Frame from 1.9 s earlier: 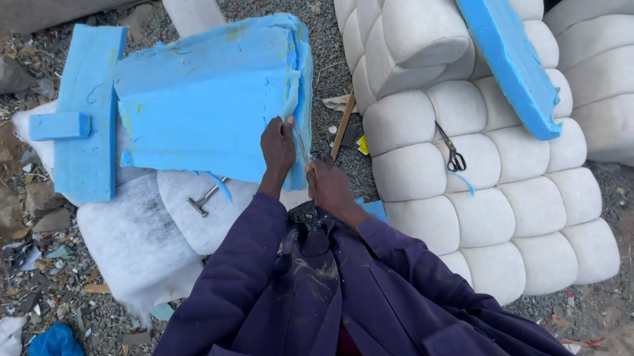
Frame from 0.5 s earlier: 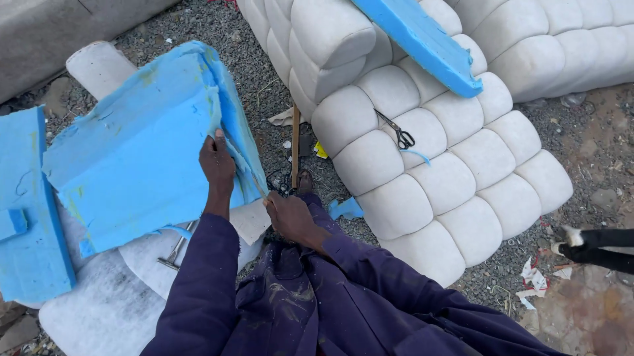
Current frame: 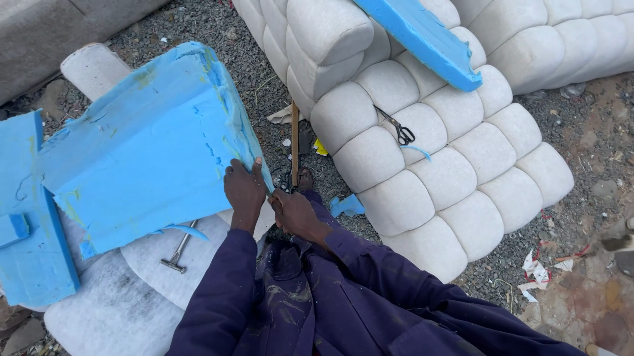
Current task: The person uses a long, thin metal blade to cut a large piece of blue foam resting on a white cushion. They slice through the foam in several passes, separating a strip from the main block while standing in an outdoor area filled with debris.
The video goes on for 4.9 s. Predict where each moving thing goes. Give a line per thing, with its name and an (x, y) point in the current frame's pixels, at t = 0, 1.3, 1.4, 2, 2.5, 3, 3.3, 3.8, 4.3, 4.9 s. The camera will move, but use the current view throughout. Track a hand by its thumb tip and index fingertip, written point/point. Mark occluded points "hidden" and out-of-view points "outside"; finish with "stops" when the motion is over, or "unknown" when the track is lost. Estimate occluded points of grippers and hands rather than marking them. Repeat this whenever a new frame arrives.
large blue foam block: (154, 148) (146, 154) (147, 158) (149, 157) (152, 158) (135, 157) (136, 157) (130, 162) (119, 161) (140, 156)
long thin metal blade: (267, 190) (264, 191) (262, 181) hidden hidden hidden hidden (257, 204) (287, 202) (271, 116)
left hand: (257, 159)/(243, 169) (245, 164)/(241, 158) (242, 160)/(242, 157) (240, 158)/(241, 155) (240, 156)/(238, 154) (227, 163)/(236, 177) (221, 161)/(230, 175) (208, 170)/(218, 172) (215, 164)/(212, 182) (229, 81)/(181, 83)
right hand: (270, 201)/(271, 204) (275, 216)/(281, 226) (273, 202)/(278, 209) (271, 190)/(278, 192) (264, 187)/(270, 191) (257, 208)/(261, 215) (255, 195)/(260, 197) (256, 216)/(264, 217) (310, 221)/(317, 221) (304, 155)/(310, 168)

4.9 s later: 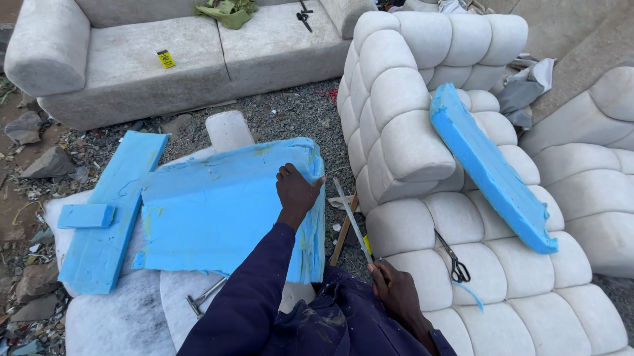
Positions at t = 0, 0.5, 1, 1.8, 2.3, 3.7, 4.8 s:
large blue foam block: (233, 210) (251, 201) (253, 198) (239, 196) (243, 197) (238, 207) (233, 215)
long thin metal blade: (353, 221) (354, 185) (358, 157) (285, 150) hidden (294, 187) (298, 213)
left hand: (326, 177)/(288, 166) (310, 168)/(292, 168) (299, 166)/(293, 179) (272, 167)/(272, 173) (269, 177)/(272, 183) (278, 186)/(271, 180) (267, 196)/(258, 192)
right hand: (370, 267)/(371, 280) (374, 220)/(376, 233) (378, 189)/(378, 201) (316, 186)/(314, 187) (307, 205)/(309, 206) (305, 197)/(314, 207) (319, 242)/(332, 253)

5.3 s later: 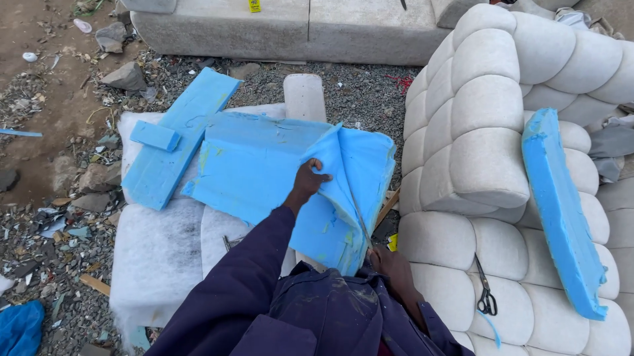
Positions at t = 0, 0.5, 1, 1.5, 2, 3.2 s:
large blue foam block: (289, 183) (291, 182) (290, 185) (290, 186) (289, 186) (291, 202)
long thin metal blade: (360, 216) (365, 240) (361, 222) (355, 226) (352, 234) (441, 177)
left hand: (333, 175)/(316, 169) (379, 223)/(341, 195) (346, 207)/(342, 213) (342, 209)/(339, 203) (337, 210)/(339, 205) (338, 248)/(340, 238)
right hand: (369, 251)/(376, 259) (364, 250)/(370, 255) (363, 234)/(367, 244) (360, 242)/(364, 258) (357, 259)/(361, 274) (448, 215)/(455, 239)

